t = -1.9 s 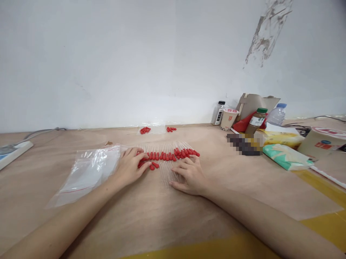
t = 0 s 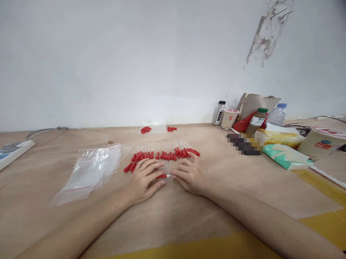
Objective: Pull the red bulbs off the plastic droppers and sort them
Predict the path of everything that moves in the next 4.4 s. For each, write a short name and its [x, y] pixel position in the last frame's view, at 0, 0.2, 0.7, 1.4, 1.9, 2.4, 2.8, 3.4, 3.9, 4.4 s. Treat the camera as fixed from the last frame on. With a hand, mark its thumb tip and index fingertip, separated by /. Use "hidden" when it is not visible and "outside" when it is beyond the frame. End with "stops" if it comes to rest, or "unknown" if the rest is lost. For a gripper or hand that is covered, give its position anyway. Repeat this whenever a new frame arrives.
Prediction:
red dropper bulb: [163, 176] [164, 178] [162, 180] [121, 156] [125, 166] hidden hidden hidden hidden hidden
clear dropper tube: [170, 176] [171, 178] [170, 179] [176, 163] [176, 173] hidden hidden hidden hidden hidden
red dropper bulb: [158, 155] [158, 155] [158, 155] [158, 155] [158, 155] [158, 155] [156, 159] [153, 166] [161, 176] [160, 179]
clear dropper tube: [159, 147] [159, 147] [159, 147] [159, 147] [159, 147] [159, 147] [160, 147] [166, 166] [170, 175] [170, 179]
left hand: [162, 180]/[167, 172] [163, 178]/[164, 179] [161, 179]/[162, 183] [121, 158]/[122, 155] [128, 160]/[124, 161] [157, 153]/[153, 153] [160, 151]/[155, 155] [153, 167]/[150, 171] [160, 176]/[161, 172] [159, 179]/[159, 181]
right hand: [173, 176]/[170, 174] [173, 177]/[172, 177] [174, 178]/[174, 180] [182, 165]/[178, 165] [170, 182]/[173, 172] [170, 184]/[172, 171] [173, 179]/[175, 172] [179, 170]/[180, 151] [173, 176]/[173, 175] [175, 178]/[175, 180]

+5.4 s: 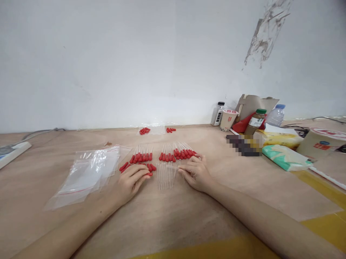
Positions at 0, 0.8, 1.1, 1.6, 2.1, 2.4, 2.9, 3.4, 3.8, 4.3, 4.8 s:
red dropper bulb: [149, 174] [124, 167] [125, 168] hidden hidden hidden hidden hidden hidden hidden hidden
clear dropper tube: [173, 167] [176, 174] [176, 176] hidden hidden hidden hidden hidden hidden hidden hidden
red dropper bulb: [161, 157] [161, 157] [161, 157] [161, 157] [161, 157] [161, 157] [159, 165] [156, 177] [158, 180] [157, 184] [128, 156]
clear dropper tube: [163, 148] [163, 148] [163, 148] [163, 148] [163, 148] [163, 148] [162, 146] [168, 177] [167, 180] [167, 184] [177, 166]
left hand: [146, 176]/[150, 175] [127, 163]/[123, 162] [130, 165]/[125, 164] [155, 157]/[153, 156] [158, 152]/[154, 155] [161, 152]/[155, 155] [158, 148]/[155, 155] [151, 178]/[150, 183] [158, 183]/[160, 178] [152, 181]/[152, 186] [127, 158]/[130, 152]
right hand: [181, 169]/[179, 171] [171, 180]/[173, 173] [169, 187]/[171, 174] [166, 189]/[170, 175] [171, 191]/[172, 176] [171, 192]/[171, 173] [174, 177]/[174, 166] [174, 178]/[170, 171] [171, 180]/[169, 179] [176, 181]/[176, 183] [182, 167]/[181, 170]

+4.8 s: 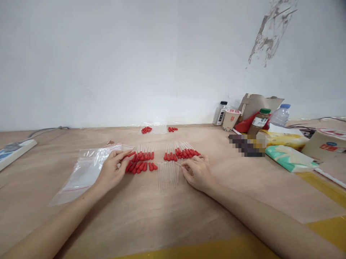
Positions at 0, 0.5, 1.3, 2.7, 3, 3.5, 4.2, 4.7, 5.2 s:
red dropper bulb: [130, 154] [130, 165] hidden hidden hidden hidden hidden hidden hidden
clear dropper tube: [179, 165] [178, 175] hidden hidden hidden hidden hidden hidden hidden
red dropper bulb: hidden hidden hidden [166, 177] [165, 179] [165, 179] [131, 150] [130, 163] hidden
clear dropper tube: hidden hidden hidden [173, 176] [172, 178] [172, 179] [180, 164] [180, 174] [181, 179]
left hand: [130, 157]/[133, 150] [132, 165]/[128, 165] [144, 153]/[136, 156] [165, 178]/[170, 174] [165, 177]/[164, 180] [163, 178]/[162, 182] [131, 151]/[131, 146] [133, 164]/[130, 161] [138, 154]/[132, 156]
right hand: [184, 167]/[183, 169] [175, 184]/[174, 172] [175, 192]/[173, 171] [175, 177]/[171, 174] [174, 177]/[173, 179] [176, 178]/[174, 179] [184, 166]/[181, 167] [177, 175]/[177, 174] [173, 194]/[174, 174]

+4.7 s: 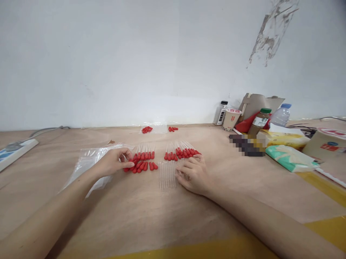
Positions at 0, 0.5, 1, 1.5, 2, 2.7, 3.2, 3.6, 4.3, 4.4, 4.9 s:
red dropper bulb: hidden hidden hidden [137, 160] [157, 167] [160, 169] [165, 181] [161, 181] [148, 166] [152, 166] [159, 171]
clear dropper tube: hidden hidden hidden [143, 152] [164, 159] [172, 167] [173, 181] [172, 180] [184, 163] [184, 166] [182, 173]
left hand: [134, 164]/[130, 161] [139, 153]/[133, 156] [140, 153]/[134, 159] [144, 158]/[141, 162] [155, 170]/[153, 174] [156, 173]/[156, 176] [163, 182]/[165, 181] [157, 180]/[161, 182] [149, 169]/[154, 162] [151, 170]/[154, 165] [159, 175]/[155, 172]
right hand: [178, 174]/[177, 173] [174, 193]/[175, 174] [190, 159]/[192, 162] [189, 167]/[188, 163] [181, 166]/[182, 163] [180, 168]/[178, 160] [176, 180]/[175, 182] [180, 179]/[179, 181] [193, 169]/[185, 165] [191, 169]/[184, 165] [183, 165]/[181, 163]

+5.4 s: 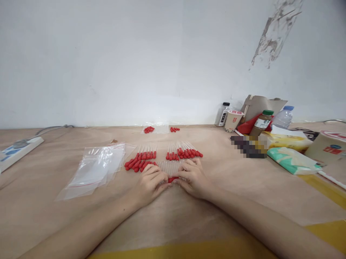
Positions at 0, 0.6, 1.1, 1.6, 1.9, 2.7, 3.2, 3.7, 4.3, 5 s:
red dropper bulb: [172, 179] [192, 163] [193, 164] [193, 164] [193, 164] [193, 164] [193, 164] [193, 164] hidden hidden
red dropper bulb: hidden [179, 150] [179, 150] [179, 150] [178, 149] [162, 174] [163, 180] [149, 172] [129, 155] [132, 162]
clear dropper tube: hidden hidden hidden hidden hidden [173, 174] [172, 180] [179, 168] [186, 166] [187, 174]
left hand: [170, 182]/[166, 184] [139, 153]/[136, 153] [156, 149]/[153, 150] [184, 150]/[175, 151] [184, 149]/[178, 152] [157, 175]/[156, 176] [164, 180]/[163, 182] [149, 172]/[152, 171] [130, 159]/[125, 153] [135, 158]/[133, 157]
right hand: [174, 180]/[172, 178] [194, 164]/[195, 167] [196, 157]/[195, 162] [197, 155]/[198, 163] [197, 155]/[198, 163] [178, 176]/[175, 173] [176, 178]/[177, 181] [187, 168]/[184, 168] [191, 168]/[187, 166] [186, 184]/[186, 171]

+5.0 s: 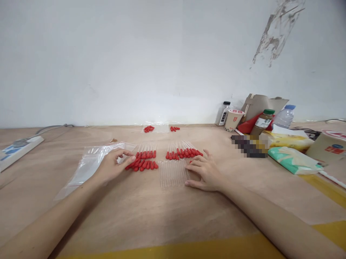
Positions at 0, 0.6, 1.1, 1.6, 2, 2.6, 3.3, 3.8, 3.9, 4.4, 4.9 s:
red dropper bulb: hidden hidden [148, 160] [167, 175] [167, 178] [167, 181] [134, 151] [133, 162] [133, 161] hidden hidden
clear dropper tube: hidden hidden [160, 156] [176, 176] [175, 179] [175, 181] [187, 163] [187, 173] [188, 174] hidden hidden
left hand: [135, 158]/[133, 156] [147, 151]/[141, 156] [150, 159]/[148, 163] [166, 178]/[167, 175] [168, 178]/[166, 178] [165, 179]/[163, 184] [133, 154]/[133, 149] [142, 161]/[139, 162] [143, 157]/[140, 158] [153, 151]/[145, 156] [161, 171]/[159, 173]
right hand: [186, 184]/[186, 170] [187, 175]/[187, 166] [185, 173]/[184, 155] [179, 177]/[176, 175] [179, 177]/[179, 179] [180, 179]/[182, 182] [189, 163]/[186, 164] [181, 177]/[184, 170] [181, 179]/[183, 170] [180, 180]/[182, 169] [185, 173]/[186, 155]

